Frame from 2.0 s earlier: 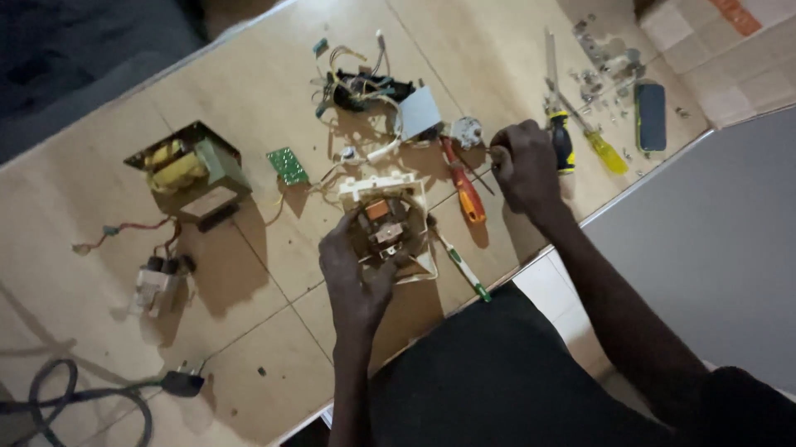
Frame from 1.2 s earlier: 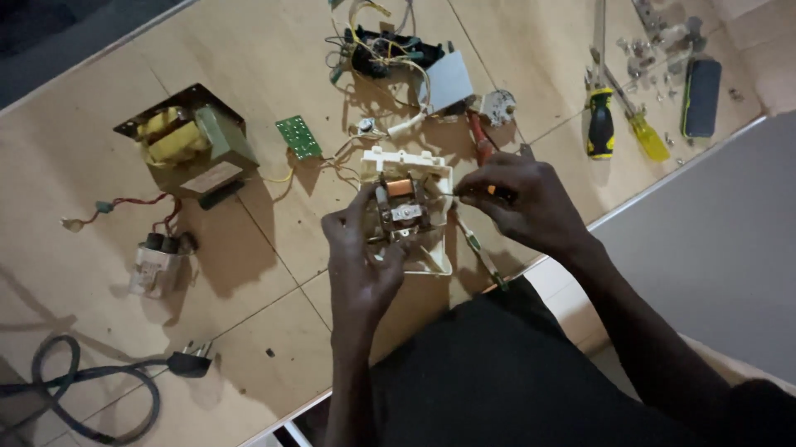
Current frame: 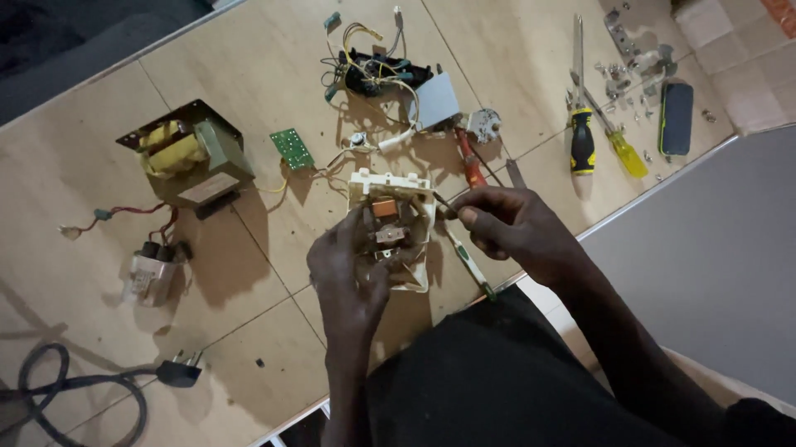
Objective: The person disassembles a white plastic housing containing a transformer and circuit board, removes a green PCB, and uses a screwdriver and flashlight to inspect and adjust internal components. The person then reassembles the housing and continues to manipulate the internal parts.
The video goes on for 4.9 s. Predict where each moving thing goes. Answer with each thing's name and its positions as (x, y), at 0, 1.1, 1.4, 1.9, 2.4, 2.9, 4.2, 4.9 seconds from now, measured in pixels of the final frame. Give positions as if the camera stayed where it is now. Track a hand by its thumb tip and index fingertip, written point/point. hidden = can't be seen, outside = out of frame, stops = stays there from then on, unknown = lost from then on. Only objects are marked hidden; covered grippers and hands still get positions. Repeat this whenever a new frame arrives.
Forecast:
small thin metal tool: (442, 204) (442, 262) (453, 243) (417, 220) (407, 222) (407, 217) (406, 215) (410, 222)
left hand: (388, 264)/(359, 207) (243, 277)/(267, 282) (282, 280)/(284, 259) (412, 267)/(331, 230) (390, 261)/(333, 209) (390, 262)/(334, 210) (385, 263)/(336, 209) (384, 266)/(340, 210)
right hand: (467, 215)/(452, 212) (465, 266)/(450, 266) (475, 249)/(459, 237) (435, 222)/(429, 212) (421, 217)/(411, 214) (423, 218)/(414, 217) (423, 215)/(414, 212) (431, 239)/(420, 234)

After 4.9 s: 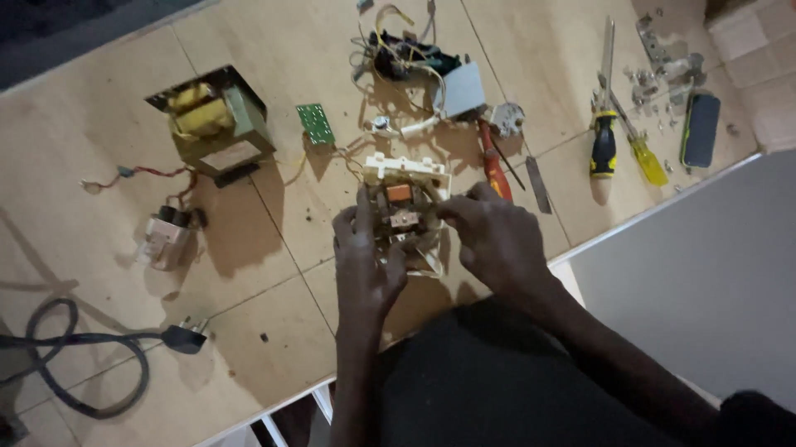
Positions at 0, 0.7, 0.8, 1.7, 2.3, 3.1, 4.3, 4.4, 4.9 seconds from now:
small thin metal tool: (432, 206) (428, 206) (427, 202) (424, 194) (425, 195) (425, 189) (449, 216) (440, 220) (440, 216)
left hand: (401, 247)/(363, 188) (402, 245)/(360, 186) (402, 245)/(360, 186) (399, 245)/(357, 188) (405, 243)/(359, 189) (396, 246)/(357, 186) (412, 242)/(356, 189) (428, 236)/(349, 200) (422, 245)/(394, 191)
right hand: (451, 224)/(440, 219) (450, 226)/(435, 212) (447, 223)/(433, 209) (446, 208)/(435, 201) (443, 214)/(435, 205) (442, 199)/(429, 192) (466, 222)/(457, 211) (460, 229)/(451, 214) (455, 228)/(448, 213)

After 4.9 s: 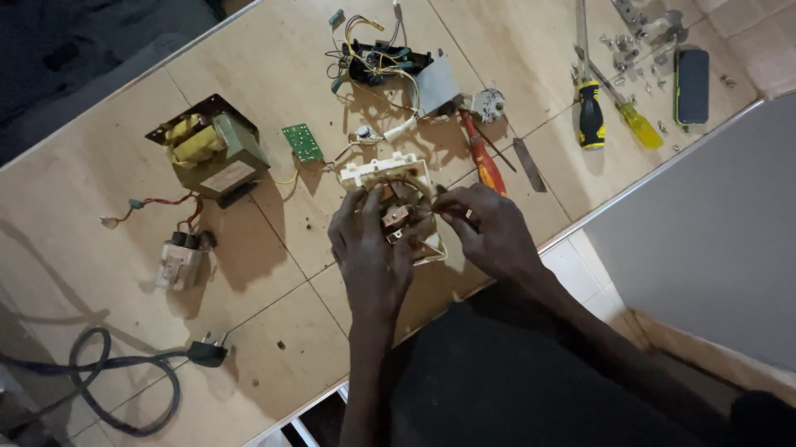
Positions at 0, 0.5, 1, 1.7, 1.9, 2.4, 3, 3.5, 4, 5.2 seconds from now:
left hand: (414, 237)/(378, 189) (412, 234)/(376, 186) (401, 245)/(375, 187) (400, 239)/(373, 186) (401, 239)/(373, 185) (406, 236)/(372, 186) (407, 240)/(374, 186) (409, 228)/(371, 181) (412, 233)/(372, 185) (422, 222)/(369, 183)
right hand: (444, 217)/(435, 203) (440, 212)/(425, 203) (437, 211)/(425, 205) (437, 204)/(423, 202) (436, 209)/(423, 206) (442, 217)/(428, 213) stops

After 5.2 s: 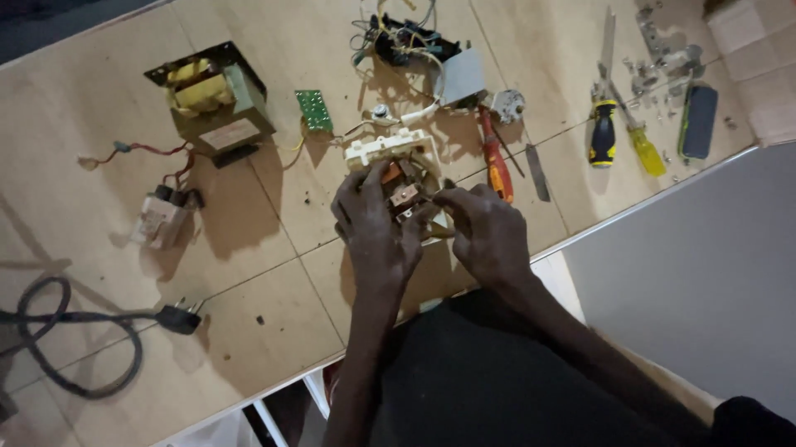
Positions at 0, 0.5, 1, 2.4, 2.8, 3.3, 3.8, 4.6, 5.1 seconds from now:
small thin metal tool: (427, 196) (434, 194) (425, 197) (441, 183) (428, 195) (428, 194) (427, 196) (426, 189) (426, 187)
right hand: (456, 219)/(435, 204) (462, 203)/(442, 192) (444, 210)/(435, 198) (454, 194)/(449, 185) (447, 210)/(437, 198) (446, 211)/(438, 196) (445, 214)/(436, 198) (445, 200)/(435, 191) (442, 202)/(433, 188)

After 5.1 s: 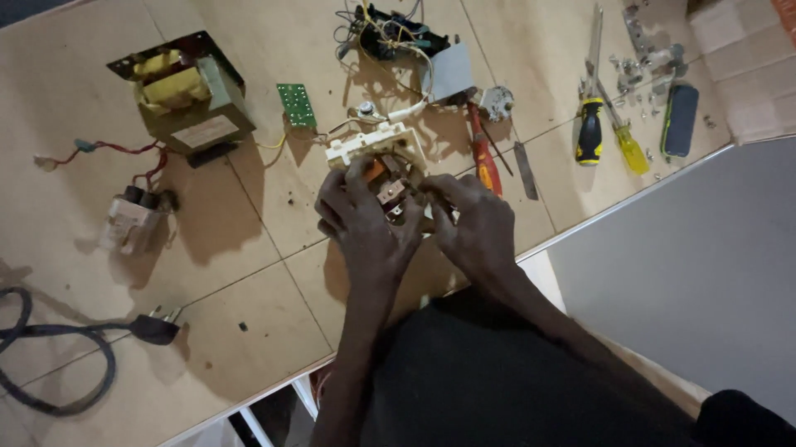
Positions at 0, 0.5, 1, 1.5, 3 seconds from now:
left hand: (412, 209)/(367, 167) (411, 204)/(366, 164) (415, 208)/(370, 163) (410, 208)/(369, 162) (400, 210)/(356, 151)
right hand: (432, 203)/(423, 189) (443, 203)/(428, 191) (436, 197)/(426, 189) (429, 201)/(417, 192) (448, 190)/(442, 183)

